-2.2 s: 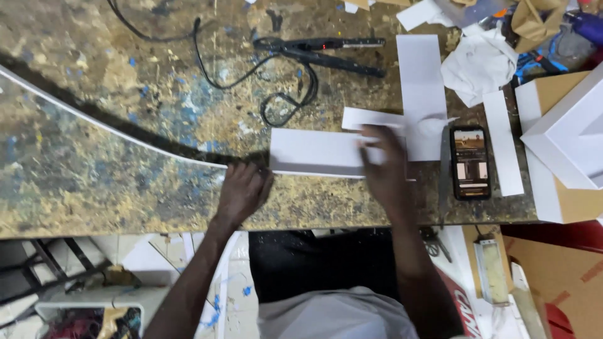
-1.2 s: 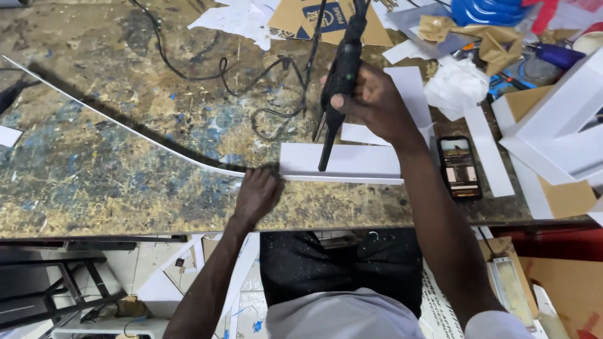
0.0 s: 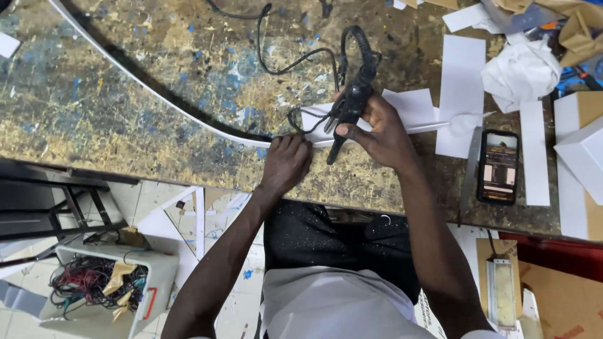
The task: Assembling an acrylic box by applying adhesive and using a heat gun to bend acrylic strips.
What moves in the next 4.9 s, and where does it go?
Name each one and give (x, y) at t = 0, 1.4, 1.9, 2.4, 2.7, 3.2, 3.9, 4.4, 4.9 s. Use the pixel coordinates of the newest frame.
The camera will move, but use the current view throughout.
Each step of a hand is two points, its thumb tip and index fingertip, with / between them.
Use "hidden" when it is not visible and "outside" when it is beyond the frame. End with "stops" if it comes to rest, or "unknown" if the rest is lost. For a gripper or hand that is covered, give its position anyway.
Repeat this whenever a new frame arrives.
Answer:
black corded hair straightener: (351, 105) (337, 111) (342, 109) (339, 109) (340, 110) (342, 110) (339, 114) (339, 113) (330, 118)
left hand: (312, 150)/(308, 146) (315, 134)/(321, 132) (305, 112)/(301, 115) (312, 139)/(313, 130) (305, 151)/(307, 144) (307, 148)/(303, 144) (310, 148)/(303, 143) (310, 148)/(303, 145) (307, 148)/(303, 136)
right hand: (335, 127)/(341, 98) (327, 137)/(329, 104) (333, 133)/(334, 100) (330, 135)/(331, 103) (330, 136)/(331, 106) (331, 134)/(333, 104) (327, 136)/(330, 109) (326, 137)/(330, 107) (322, 142)/(318, 119)

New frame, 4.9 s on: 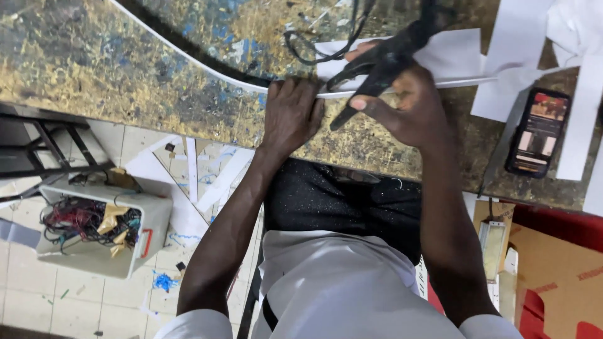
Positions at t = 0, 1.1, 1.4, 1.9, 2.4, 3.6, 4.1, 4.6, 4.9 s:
black corded hair straightener: (382, 68) (374, 78) (364, 74) (354, 77) (359, 87) (347, 78) (343, 81) (344, 74) (343, 75)
white acrylic panel with long attached side strip: (400, 64) (383, 50) (382, 44) (382, 42) (383, 44) (406, 67) (416, 80) stops
left hand: (322, 99)/(317, 83) (314, 105)/(313, 72) (305, 104)/(310, 70) (323, 101)/(315, 69) (318, 101)/(317, 71) (316, 100)/(315, 63) (320, 102)/(319, 62) (322, 101)/(319, 64) (324, 99)/(319, 65)
right hand: (353, 98)/(350, 64) (341, 112)/(355, 51) (335, 107)/(349, 53) (326, 100)/(343, 58) (326, 109)/(345, 65) (313, 110)/(326, 82) (324, 114)/(331, 84) (326, 110)/(330, 67) (326, 110)/(330, 65)

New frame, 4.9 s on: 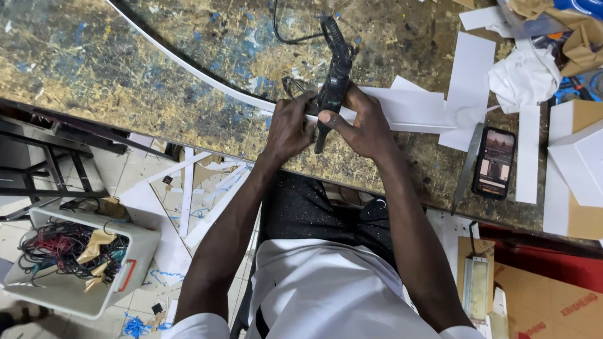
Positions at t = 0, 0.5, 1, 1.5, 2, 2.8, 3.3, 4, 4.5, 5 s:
black corded hair straightener: (334, 89) (334, 91) (333, 93) (333, 92) (333, 91) (333, 93) (334, 92) (366, 31) (383, 22) (383, 22)
white acrylic panel with long attached side strip: (387, 107) (387, 106) (387, 107) (387, 108) (387, 108) (388, 108) (389, 108) (371, 99) (384, 103) (359, 108)
left hand: (318, 121)/(315, 93) (317, 122)/(317, 94) (317, 123)/(318, 93) (313, 123)/(317, 93) (310, 122)/(320, 90) (313, 123)/(321, 86) (320, 122)/(326, 84) (307, 122)/(320, 64) (304, 117)/(324, 102) (297, 168)/(304, 160)
right hand: (320, 114)/(324, 84) (320, 114)/(324, 87) (318, 115)/(322, 94) (320, 112)/(321, 95) (317, 113)/(320, 96) (321, 115)/(324, 96) (319, 113)/(321, 94) (358, 51)/(372, 13) (344, 136)/(340, 114) (341, 142)/(347, 147)

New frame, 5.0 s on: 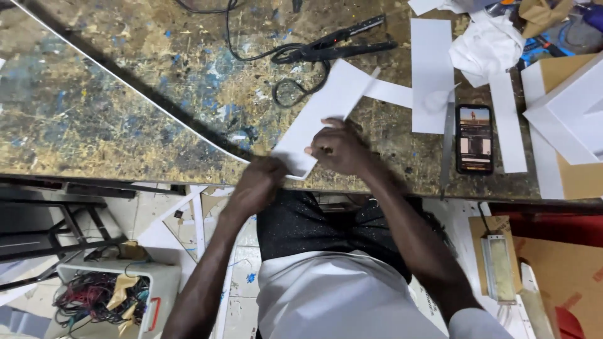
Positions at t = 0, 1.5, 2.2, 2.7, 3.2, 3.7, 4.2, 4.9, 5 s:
white acrylic panel with long attached side strip: (323, 115) (324, 86) (323, 91) (321, 95) (321, 92) (320, 90) (320, 96) (327, 96) (327, 91)
small translucent glue bottle: (436, 99) (436, 99) (436, 99) (436, 99) (436, 99) (437, 106) (395, 104) (342, 124) (341, 125)
left hand: (279, 183)/(285, 174) (316, 155)/(320, 146) (308, 150)/(312, 144) (310, 149)/(309, 148) (311, 154)/(310, 151) (311, 153)/(304, 154) (310, 156)/(309, 148) (309, 154)/(313, 151) (309, 148)/(313, 144)
right hand: (310, 151)/(317, 155) (355, 121)/(351, 102) (337, 145)/(328, 129) (335, 147)/(327, 133) (343, 144)/(328, 130) (427, 111)/(460, 101) (387, 105)/(396, 85) (324, 116)/(326, 103) (322, 119)/(325, 107)

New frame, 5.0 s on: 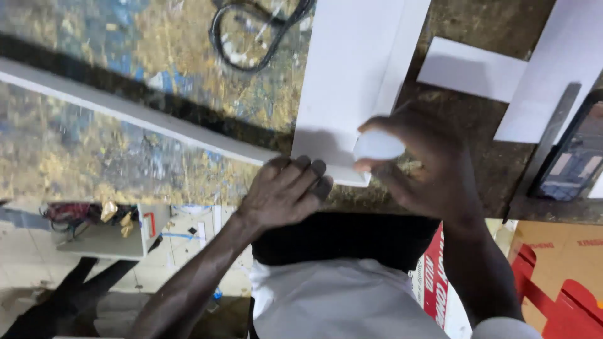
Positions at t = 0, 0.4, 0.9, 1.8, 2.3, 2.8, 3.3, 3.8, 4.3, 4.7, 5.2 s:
white acrylic panel with long attached side strip: (363, 66) (364, 63) (362, 65) (360, 70) (359, 73) (350, 77) (355, 113) (363, 125) (362, 108) (361, 106) (356, 105)
small translucent glue bottle: (380, 147) (371, 153) (365, 153) (368, 153) (411, 144) (470, 149) (475, 149) stops
left hand: (321, 183)/(328, 181) (322, 190)/(326, 184) (323, 190)/(326, 184) (321, 190)/(324, 183) (321, 188)/(325, 182) (315, 177)/(325, 177) (326, 191)/(322, 187) (323, 199)/(320, 196) (323, 201)/(320, 196) (305, 198)/(321, 199) (297, 189)/(292, 186)
right hand: (352, 162)/(361, 136) (342, 165)/(353, 138) (334, 165)/(347, 141) (338, 161)/(349, 142) (394, 146)/(404, 117) (451, 149)/(473, 135) (434, 186)/(485, 179) (355, 220)/(356, 213) (341, 197)/(351, 190) (341, 190)/(349, 186) (347, 193)/(344, 189)

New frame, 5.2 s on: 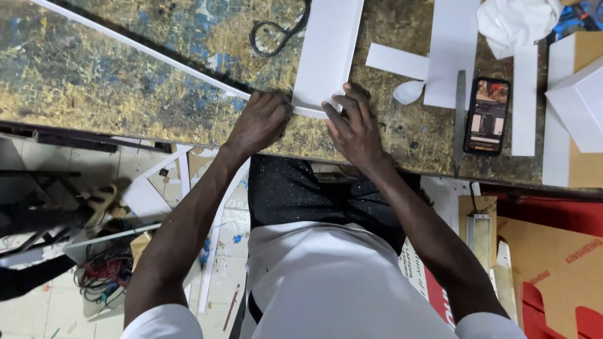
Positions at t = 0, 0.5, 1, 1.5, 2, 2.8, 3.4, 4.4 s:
white acrylic panel with long attached side strip: (329, 40) (330, 39) (327, 60) (329, 62) (335, 46) (336, 48) stops
small translucent glue bottle: (409, 91) (409, 91) (406, 91) (374, 88) (326, 75) (323, 79) (313, 80) (326, 79)
right hand: (328, 117)/(325, 107) (329, 117)/(325, 103) (388, 95)/(407, 76) (368, 81)/(378, 76) (312, 66)/(314, 62) (309, 74)/(312, 64) (297, 80)/(303, 63) (309, 80)/(313, 64)

